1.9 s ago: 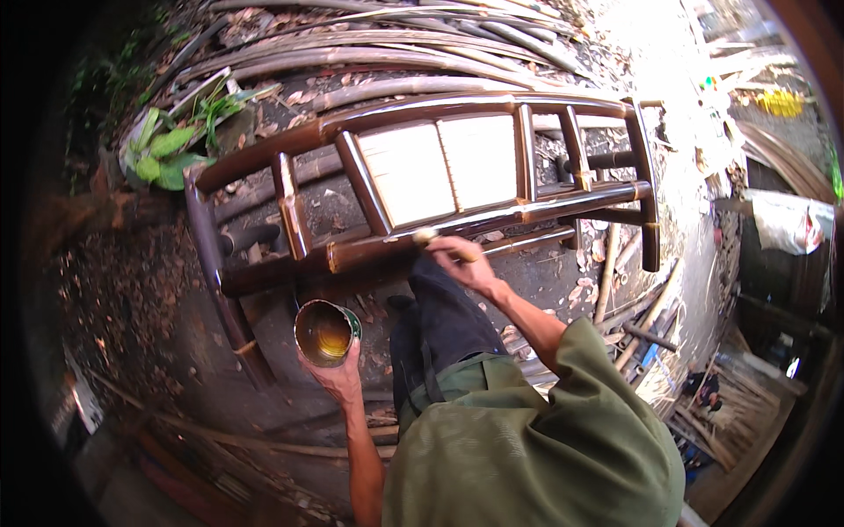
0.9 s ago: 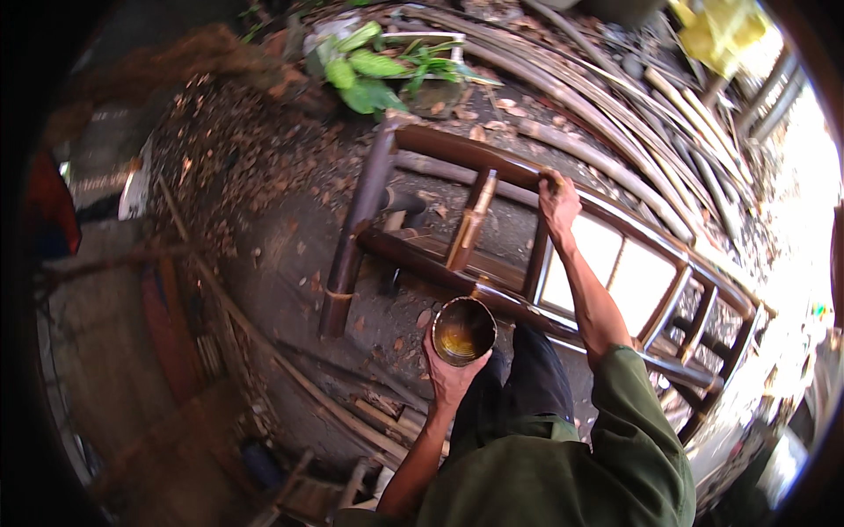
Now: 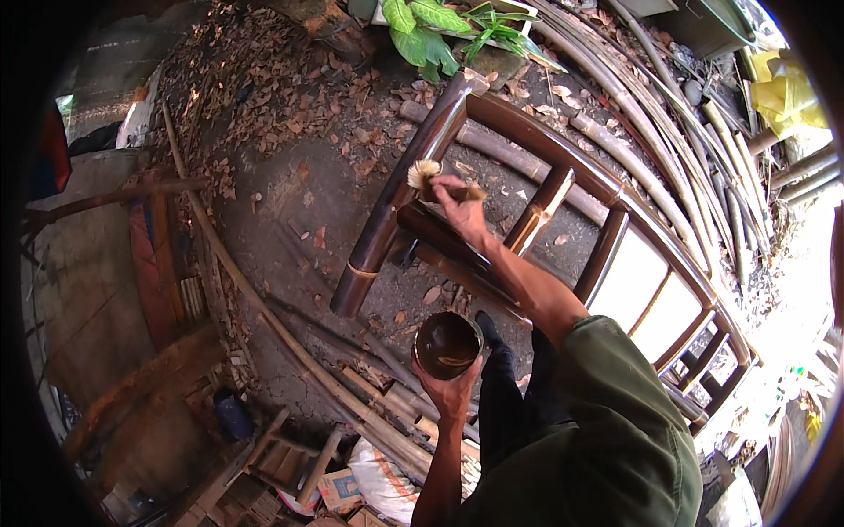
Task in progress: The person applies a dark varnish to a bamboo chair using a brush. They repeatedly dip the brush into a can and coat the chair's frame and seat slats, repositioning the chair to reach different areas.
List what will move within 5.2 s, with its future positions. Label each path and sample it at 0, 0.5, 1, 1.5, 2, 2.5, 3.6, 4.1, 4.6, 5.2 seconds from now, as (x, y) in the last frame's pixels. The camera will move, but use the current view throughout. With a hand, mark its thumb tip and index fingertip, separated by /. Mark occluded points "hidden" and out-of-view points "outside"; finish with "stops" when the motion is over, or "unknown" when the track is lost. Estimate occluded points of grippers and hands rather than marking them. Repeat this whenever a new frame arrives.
green varnish can: (447, 345) (458, 346) (453, 360) (437, 391) (415, 416) (415, 412) (498, 451) (463, 474) (414, 461) (340, 433)
wooden-handled paintbrush: (446, 184) (464, 191) (486, 259) (617, 347) (514, 230) (568, 287) (683, 403) (684, 401) (551, 392) (348, 459)
left hand: (480, 359)/(419, 336) (488, 362)/(429, 339) (484, 371)/(423, 359) (468, 392)/(413, 395) (440, 418)/(397, 418) (438, 418)/(395, 412) (519, 459)/(473, 451) (487, 478)/(443, 474) (434, 467)/(396, 461) (362, 442)/(318, 432)
right hand: (436, 187)/(435, 188) (459, 191)/(458, 190) (465, 267)/(471, 260) (606, 351)/(601, 347) (512, 235)/(498, 229) (571, 302)/(568, 291) (689, 400)/(691, 392) (690, 394)/(689, 389) (544, 395)/(547, 378) (339, 462)/(335, 444)

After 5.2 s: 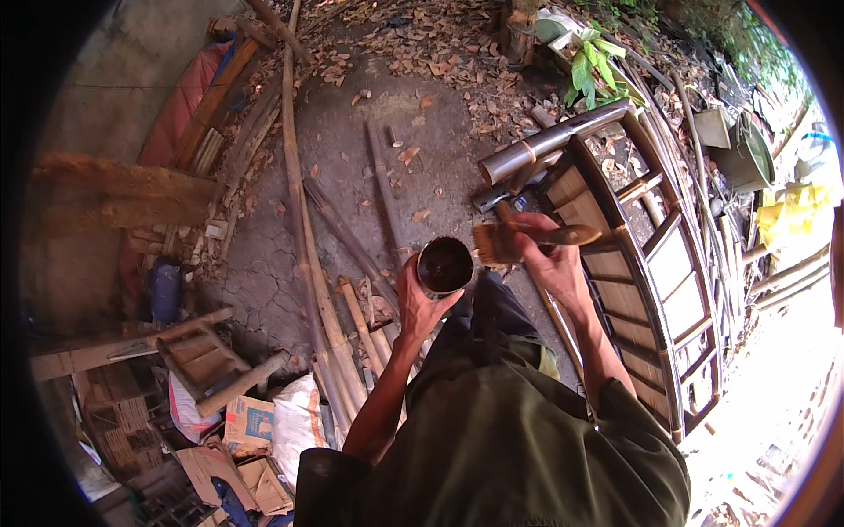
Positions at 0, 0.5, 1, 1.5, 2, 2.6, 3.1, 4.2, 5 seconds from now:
green varnish can: (444, 266) (433, 193) (435, 137) (441, 88) (470, 68) (493, 54) (505, 54) (538, 61) (546, 40)
wooden-handled paintbrush: (530, 240) (455, 173) (453, 125) (440, 64) (542, 121) (578, 147) (517, 165) (549, 180) (547, 138)
left hand: (460, 291)/(417, 255) (444, 219)/(413, 173) (439, 160)/(419, 114) (437, 111)/(429, 70) (462, 84)/(465, 53) (492, 64)/(485, 41) (507, 64)/(496, 43) (525, 66)/(545, 50) (528, 43)/(556, 33)
right hand: (520, 238)/(518, 220) (443, 178)/(444, 166) (446, 129)/(449, 122) (439, 77)/(446, 64) (555, 118)/(553, 124) (580, 147)/(582, 134) (520, 170)/(511, 159) (556, 175)/(556, 183) (552, 134)/(555, 141)

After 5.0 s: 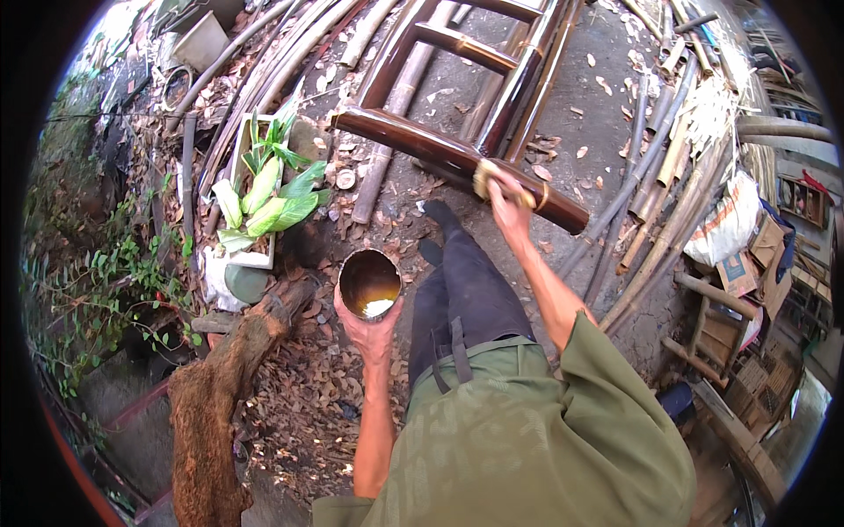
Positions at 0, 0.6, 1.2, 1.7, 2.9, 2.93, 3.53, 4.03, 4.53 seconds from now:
green varnish can: (369, 285) (355, 252) (330, 228) (337, 234) (366, 326) (367, 327) (372, 303) (417, 313) (405, 273)
wooden-handled paintbrush: (502, 186) (461, 107) (354, 94) (361, 91) (515, 186) (551, 206) (510, 185) (590, 213) (503, 122)
left hand: (399, 300)/(340, 281) (388, 262)/(328, 253) (366, 228)/(301, 236) (369, 233)/(309, 247) (391, 324)/(349, 339) (391, 325)/(348, 339) (398, 311)/(347, 306) (443, 325)/(389, 311) (433, 288)/(378, 271)
right hand: (493, 183)/(494, 174) (449, 104)/(449, 107) (343, 90)/(341, 89) (352, 92)/(350, 93) (512, 211)/(502, 202) (530, 222)/(524, 214) (503, 188)/(500, 180) (583, 207)/(585, 197) (500, 126)/(492, 118)

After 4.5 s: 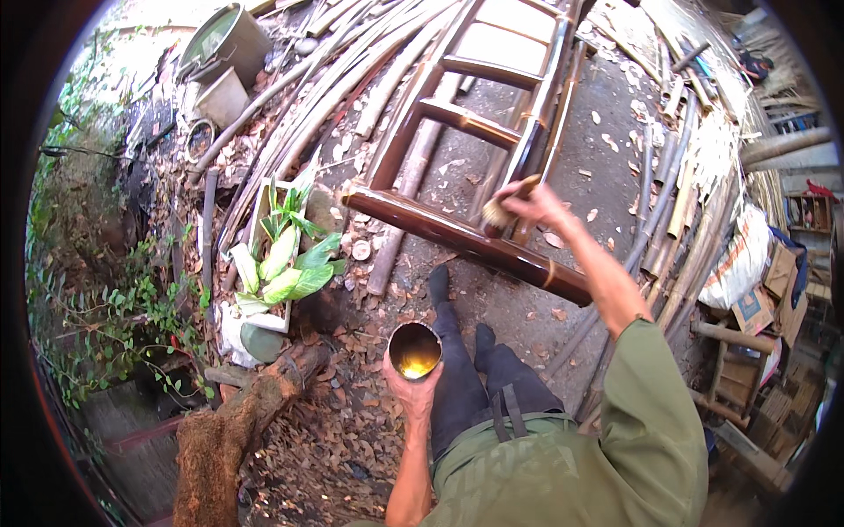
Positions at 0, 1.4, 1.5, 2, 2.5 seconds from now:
green varnish can: (414, 352) (349, 274) (348, 275) (365, 274) (407, 344)
wooden-handled paintbrush: (509, 200) (533, 116) (521, 164) (557, 268) (599, 333)
left hand: (441, 366)/(387, 349) (371, 287)/(325, 268) (372, 289)/(326, 267) (384, 294)/(339, 263) (422, 365)/(388, 325)
right hand: (506, 204)/(498, 196) (529, 120)/(522, 111) (519, 174)/(511, 162) (557, 259)/(554, 256) (594, 321)/(597, 317)

